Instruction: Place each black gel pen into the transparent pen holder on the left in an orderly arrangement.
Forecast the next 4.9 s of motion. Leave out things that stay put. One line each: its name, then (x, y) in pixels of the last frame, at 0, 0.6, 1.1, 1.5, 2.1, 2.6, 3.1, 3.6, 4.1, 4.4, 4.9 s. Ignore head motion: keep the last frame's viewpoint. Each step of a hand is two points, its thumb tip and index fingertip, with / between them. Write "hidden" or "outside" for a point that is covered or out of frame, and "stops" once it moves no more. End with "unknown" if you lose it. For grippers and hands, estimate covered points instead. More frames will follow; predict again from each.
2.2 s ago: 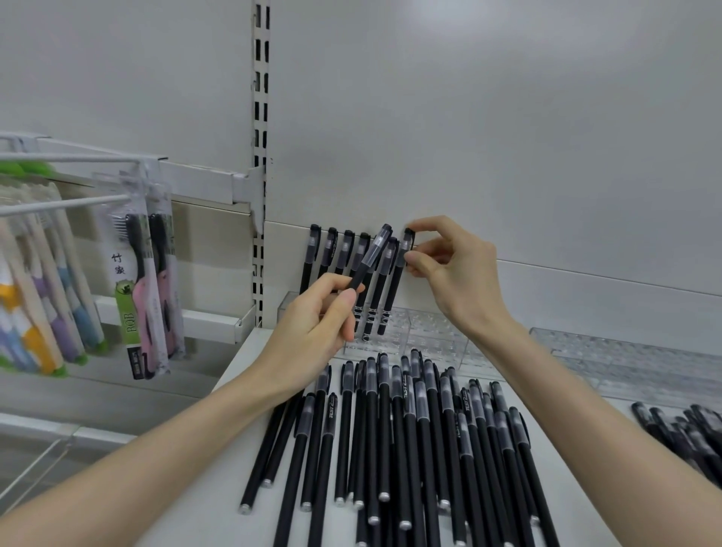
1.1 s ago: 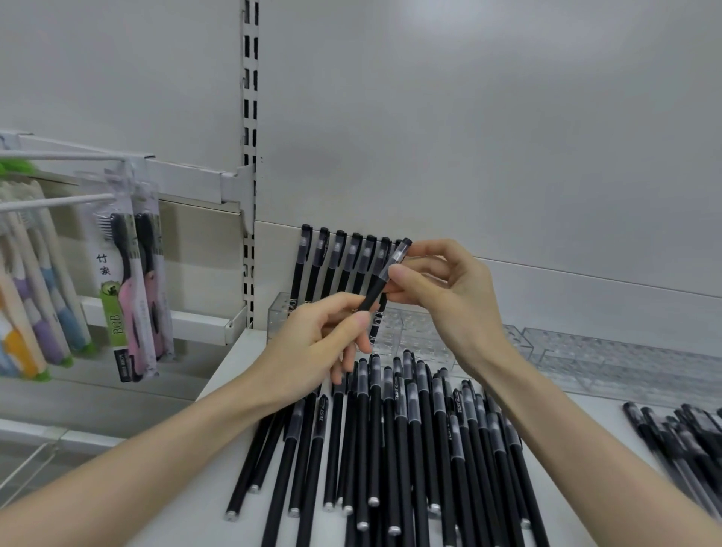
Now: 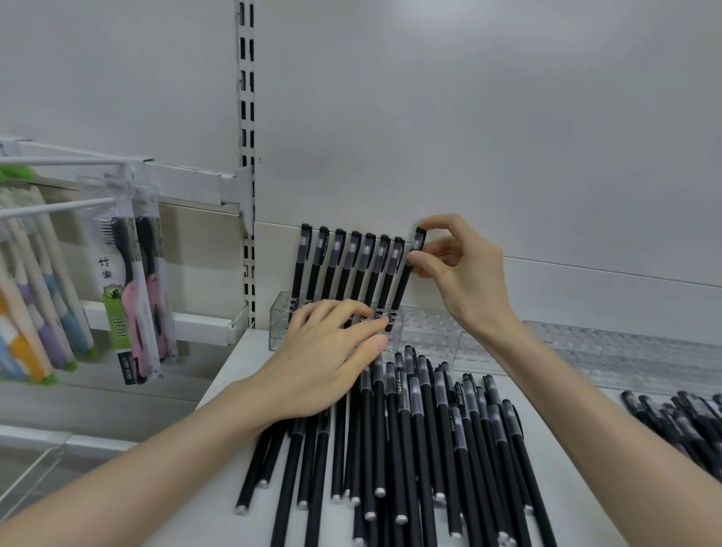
black gel pen: hidden hidden hidden hidden (347, 396) (432, 319) (452, 257) (429, 271) (418, 288) (426, 291) (426, 291)
black gel pen: hidden hidden hidden hidden hidden hidden hidden (381, 281) (392, 294) (405, 299) (440, 281)
black gel pen: hidden hidden hidden hidden hidden (436, 292) (374, 268) (374, 268) (384, 281) (400, 286) (389, 279)
black gel pen: hidden hidden hidden hidden hidden (437, 269) (371, 244) (369, 246) (378, 263) (395, 266) (384, 260)
left hand: (382, 334)/(397, 311) (386, 332)/(395, 314) (435, 402)/(398, 364) (414, 409)/(371, 393) (377, 394)/(374, 423) (451, 307)/(460, 324) (389, 277)/(399, 285) (388, 280)/(399, 298) (394, 291)/(407, 311) (411, 301)/(425, 317) (405, 294)/(414, 306)
right hand: (409, 252)/(415, 227) (409, 264)/(409, 238) (441, 354)/(432, 355) (433, 397)/(417, 372) (439, 394)/(424, 368) (454, 278)/(459, 261) (475, 228)/(477, 197) (443, 243)/(444, 219) (433, 255)/(425, 237) (433, 256)/(432, 239) (460, 254)/(473, 212)

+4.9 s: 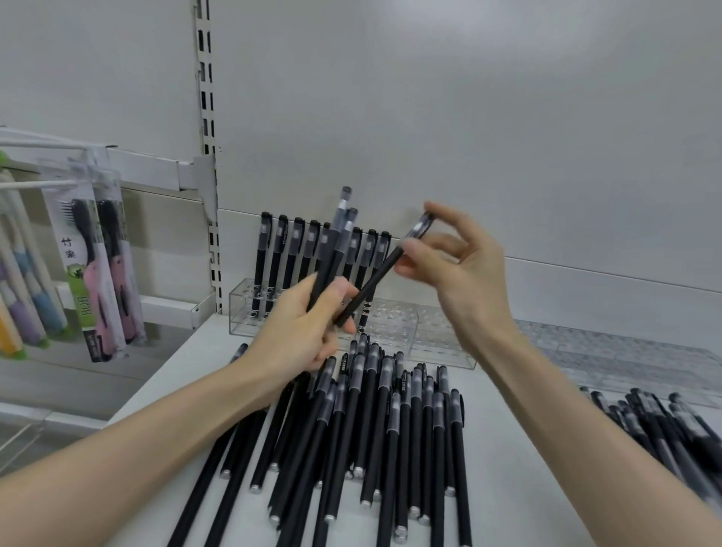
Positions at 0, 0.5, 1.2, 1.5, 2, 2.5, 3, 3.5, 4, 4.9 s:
black gel pen: (385, 268) (401, 256) (396, 268) (394, 273) (391, 281) stops
black gel pen: (334, 265) (340, 275) (369, 287) (375, 285) (433, 248) (406, 273) (406, 277) (409, 280) (414, 286) (414, 286)
black gel pen: (329, 247) (325, 253) (357, 262) (361, 272) (348, 270) (353, 271) (360, 273) (381, 279) (429, 264) (422, 279)
left hand: (347, 280)/(360, 293) (342, 279)/(354, 300) (365, 293)/(377, 307) (365, 297)/(379, 306) (350, 287)/(365, 303) (351, 290)/(367, 307) (353, 291)/(372, 302) (371, 309)/(388, 304) (378, 317)/(378, 294) (378, 328)/(388, 301)
right hand: (403, 243)/(420, 203) (407, 238)/(416, 205) (381, 257)/(389, 237) (384, 260)/(389, 228) (446, 225)/(456, 192) (413, 251)/(413, 222) (416, 252)/(413, 226) (390, 263)/(401, 242) (441, 238)/(453, 202) (431, 253)/(431, 228)

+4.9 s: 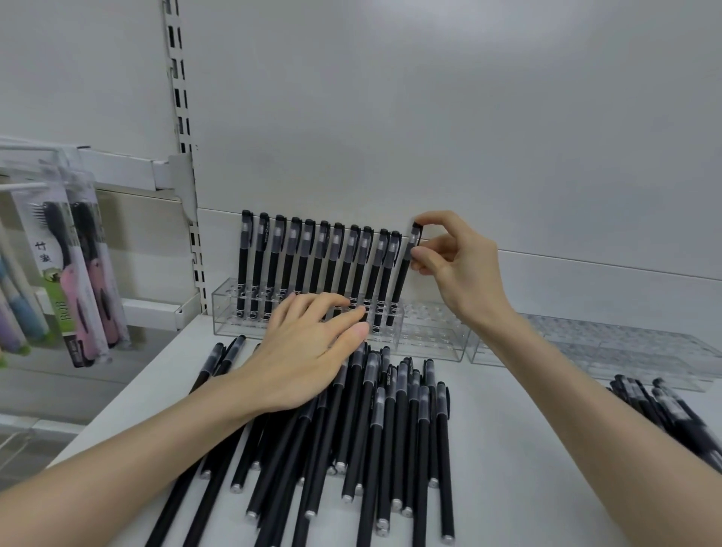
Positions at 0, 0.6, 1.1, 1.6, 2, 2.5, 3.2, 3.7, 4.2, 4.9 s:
black gel pen: hidden hidden hidden (295, 391) (360, 324) (414, 281) (433, 249) (419, 275) (415, 282) (416, 285)
black gel pen: hidden hidden hidden (278, 387) (335, 327) (376, 300) (367, 289) (369, 280) (371, 277) (415, 282)
left hand: (359, 323)/(373, 297) (383, 327)/(372, 306) (354, 384)/(319, 375) (316, 367)/(307, 383) (373, 320)/(374, 316) (407, 283)/(411, 287) (373, 285)/(391, 285) (371, 280)/(387, 283) (364, 281)/(385, 283) (394, 317)/(405, 308)
right hand: (414, 247)/(413, 222) (423, 253)/(423, 238) (360, 375)/(353, 342) (364, 374)/(355, 342) (384, 303)/(385, 291) (430, 253)/(430, 237) (447, 226)/(453, 194) (430, 250)/(430, 225) (427, 257)/(422, 236) (428, 261)/(436, 227)

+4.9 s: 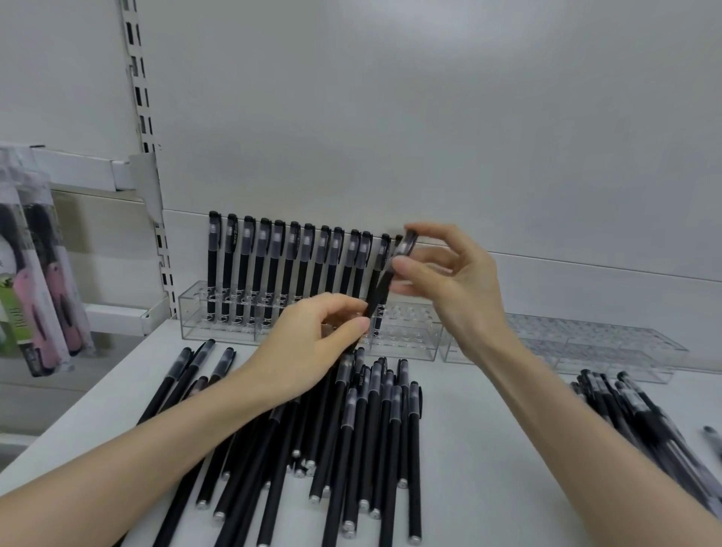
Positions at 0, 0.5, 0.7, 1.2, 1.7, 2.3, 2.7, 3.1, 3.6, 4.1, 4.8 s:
black gel pen: (385, 282) (416, 253) (405, 272) (403, 278) (401, 287) stops
black gel pen: hidden hidden hidden hidden hidden hidden hidden (278, 427) (239, 434) (361, 354) (441, 250)
black gel pen: hidden hidden hidden hidden hidden hidden hidden (260, 423) (250, 379) (356, 328) (346, 297)
left hand: (364, 317)/(375, 308) (365, 335)/(372, 303) (364, 333)/(372, 302) (364, 331)/(375, 303) (367, 330)/(374, 300) (338, 366)/(319, 341) (317, 396)/(285, 375) (315, 397)/(285, 375) (297, 357)/(301, 364) (398, 305)/(393, 296) (350, 286)/(371, 296)
right hand: (395, 261)/(404, 227) (424, 232)/(438, 203) (410, 246)/(417, 221) (416, 250)/(413, 228) (413, 260)/(408, 241) (364, 330)/(357, 330) (329, 375)/(325, 340) (330, 375)/(328, 341) (338, 355)/(332, 330) (392, 278)/(391, 281) (454, 220)/(471, 194)

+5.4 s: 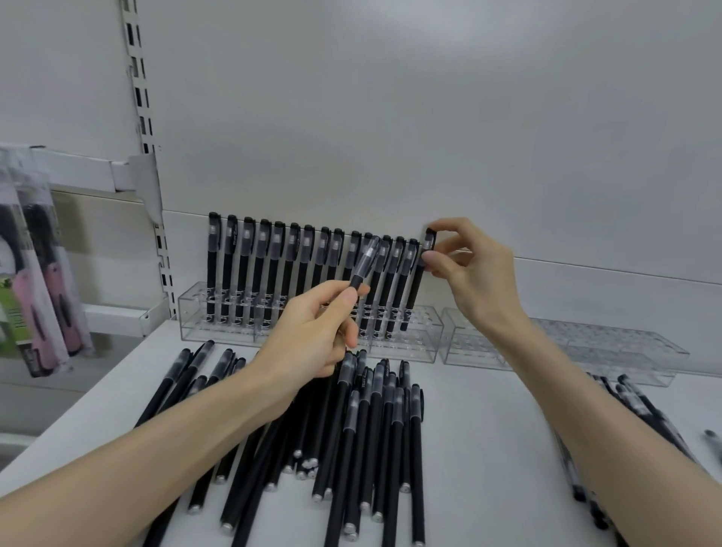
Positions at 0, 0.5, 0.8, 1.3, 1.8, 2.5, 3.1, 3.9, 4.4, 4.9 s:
black gel pen: (353, 286) (374, 295) (399, 290) (442, 261) (430, 284) (430, 291) stops
left hand: (353, 287)/(374, 281) (365, 299)/(389, 305) (375, 308)/(395, 309) (382, 334)/(382, 307) (380, 335)/(385, 305) (386, 334)/(385, 307) (384, 340)/(384, 309) (277, 337)/(280, 339) (191, 420)/(186, 368) (172, 406)/(163, 403)
right hand: (425, 252)/(424, 228) (401, 263)/(407, 242) (417, 265)/(428, 233) (454, 241)/(458, 211) (444, 255)/(438, 232) (447, 270)/(447, 253) (452, 327)/(438, 313) (371, 299)/(367, 302) (194, 377)/(221, 358) (199, 386)/(225, 357)

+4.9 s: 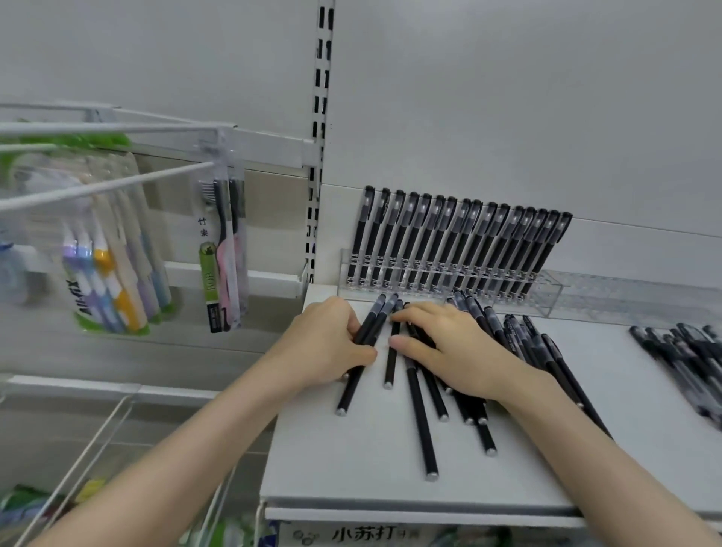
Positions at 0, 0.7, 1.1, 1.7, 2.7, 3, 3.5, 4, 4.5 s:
black gel pen: (365, 353) (376, 284) (381, 203) (364, 221) (369, 223) (370, 224) (370, 224) hidden hidden
black gel pen: (361, 335) (367, 251) (355, 224) (327, 242) (368, 245) (402, 196) (384, 205) (376, 229) (374, 232)
black gel pen: hidden (355, 262) (339, 234) (315, 244) (354, 250) (324, 247) (333, 248) (340, 250) (348, 253)
left hand: (372, 349)/(356, 348) (374, 274)/(390, 266) (347, 249)/(356, 264) (324, 252)/(339, 276) (355, 262)/(367, 283) (328, 257)/(346, 274) (330, 256)/(344, 282) (338, 257)/(349, 283) (345, 261)/(358, 283)
right hand: (388, 333)/(386, 312) (381, 239)/(387, 236) (390, 177)/(407, 145) (371, 195)/(375, 175) (378, 217)/(374, 194) (417, 166)/(423, 134) (393, 179)/(397, 154) (390, 201)/(383, 179) (389, 203)/(384, 191)

